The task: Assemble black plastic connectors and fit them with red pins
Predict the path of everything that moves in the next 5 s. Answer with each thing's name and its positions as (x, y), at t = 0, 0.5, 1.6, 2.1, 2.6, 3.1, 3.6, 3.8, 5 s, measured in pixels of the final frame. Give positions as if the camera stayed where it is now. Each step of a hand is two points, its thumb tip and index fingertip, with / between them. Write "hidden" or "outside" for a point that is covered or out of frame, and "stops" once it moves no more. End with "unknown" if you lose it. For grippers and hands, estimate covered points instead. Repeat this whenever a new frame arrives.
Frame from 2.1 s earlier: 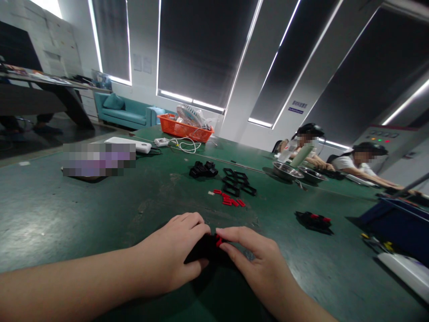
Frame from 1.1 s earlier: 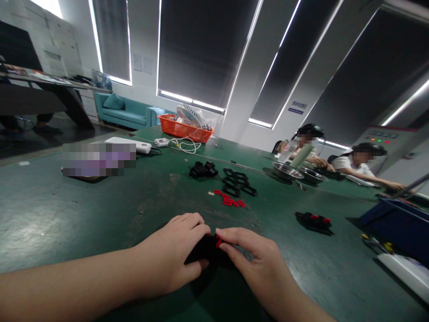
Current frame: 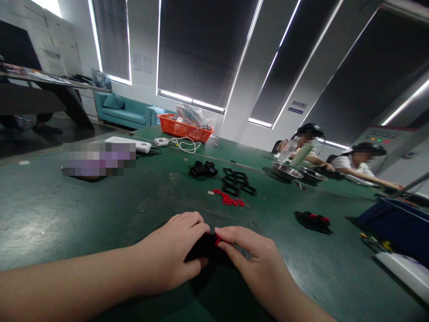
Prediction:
right hand: (223, 243)/(208, 232) (224, 245)/(209, 232) (224, 242)/(210, 233) (223, 242)/(211, 235) (224, 242)/(210, 234) (224, 243)/(210, 234) (224, 244)/(209, 235) (223, 244)/(209, 235) (232, 245)/(212, 239)

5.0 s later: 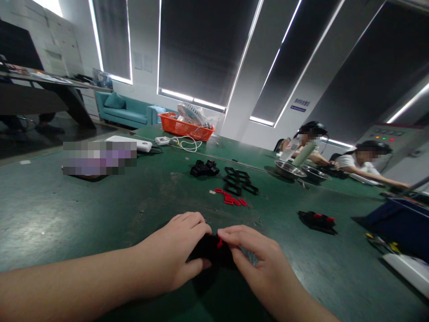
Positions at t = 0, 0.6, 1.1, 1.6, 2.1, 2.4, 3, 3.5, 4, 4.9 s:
black connector with red pin: (217, 248) (217, 248) (217, 248) (217, 248) (217, 247) (217, 247) (218, 247) (218, 247) (228, 249) (249, 236)
right hand: (234, 246)/(214, 240) (237, 248)/(214, 242) (236, 247)/(215, 241) (231, 246)/(214, 239) (225, 259)/(215, 230) (224, 265)/(212, 235) (222, 265)/(213, 240) (222, 266)/(213, 242) (236, 266)/(227, 244) (254, 249)/(248, 233)

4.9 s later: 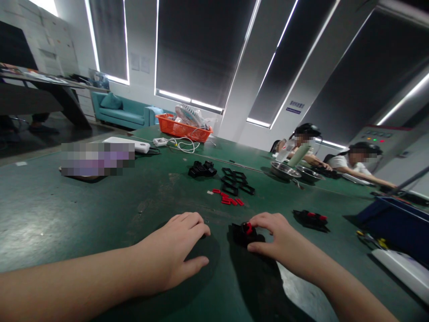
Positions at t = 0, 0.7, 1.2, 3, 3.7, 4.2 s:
black connector with red pin: (245, 233) (258, 218) (268, 213) (290, 213) stops
right hand: (251, 246)/(245, 232) (260, 226)/(260, 218) (267, 217)/(270, 216) unknown

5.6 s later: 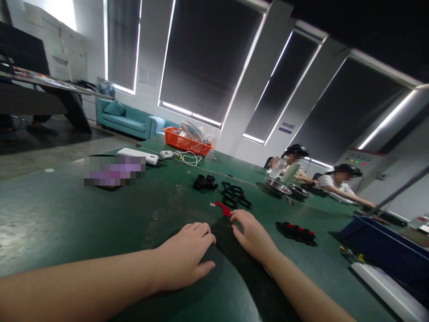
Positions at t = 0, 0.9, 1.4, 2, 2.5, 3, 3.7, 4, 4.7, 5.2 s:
black connector body: (200, 184) (196, 182) (197, 186) (199, 190) (209, 214) (216, 229) (221, 229) stops
left hand: (212, 264)/(216, 247) (214, 263)/(213, 249) (214, 263)/(214, 248) (215, 264)/(216, 247) (212, 262)/(213, 249) (209, 256)/(213, 246) stops
right hand: (235, 226)/(230, 224) (193, 190)/(192, 181) unknown

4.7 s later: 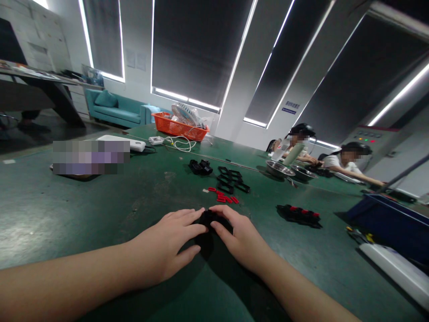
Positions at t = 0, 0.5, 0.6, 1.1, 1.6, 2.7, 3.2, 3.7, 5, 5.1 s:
right hand: (214, 223)/(207, 212) (214, 223)/(207, 212) (213, 223)/(207, 212) (213, 224)/(208, 213) (213, 226)/(208, 216) (214, 231)/(209, 221) (223, 211)/(219, 203) (224, 206)/(223, 196) (235, 202)/(229, 199) (236, 202)/(231, 202)

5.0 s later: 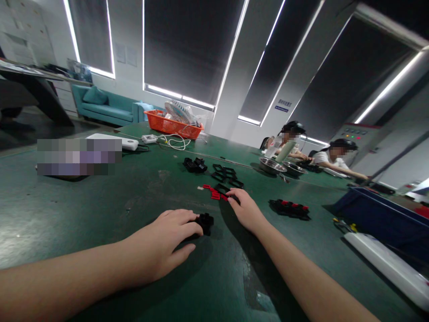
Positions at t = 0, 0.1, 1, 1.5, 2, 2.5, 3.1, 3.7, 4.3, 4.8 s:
black rectangular plastic frame: (223, 190) (224, 190) (227, 192) (229, 189) (215, 198) (206, 217) (207, 220) stops
left hand: (191, 245)/(203, 239) (190, 246)/(203, 239) (190, 244)/(204, 239) (189, 242)/(203, 242) (189, 225)/(196, 202) (193, 229)/(202, 208) (191, 227)/(201, 210) stops
right hand: (229, 198)/(223, 196) (231, 198)/(225, 198) (233, 199)/(231, 191) (233, 195)/(231, 187) (229, 208)/(220, 191) (222, 228)/(209, 208) (217, 233)/(207, 211) stops

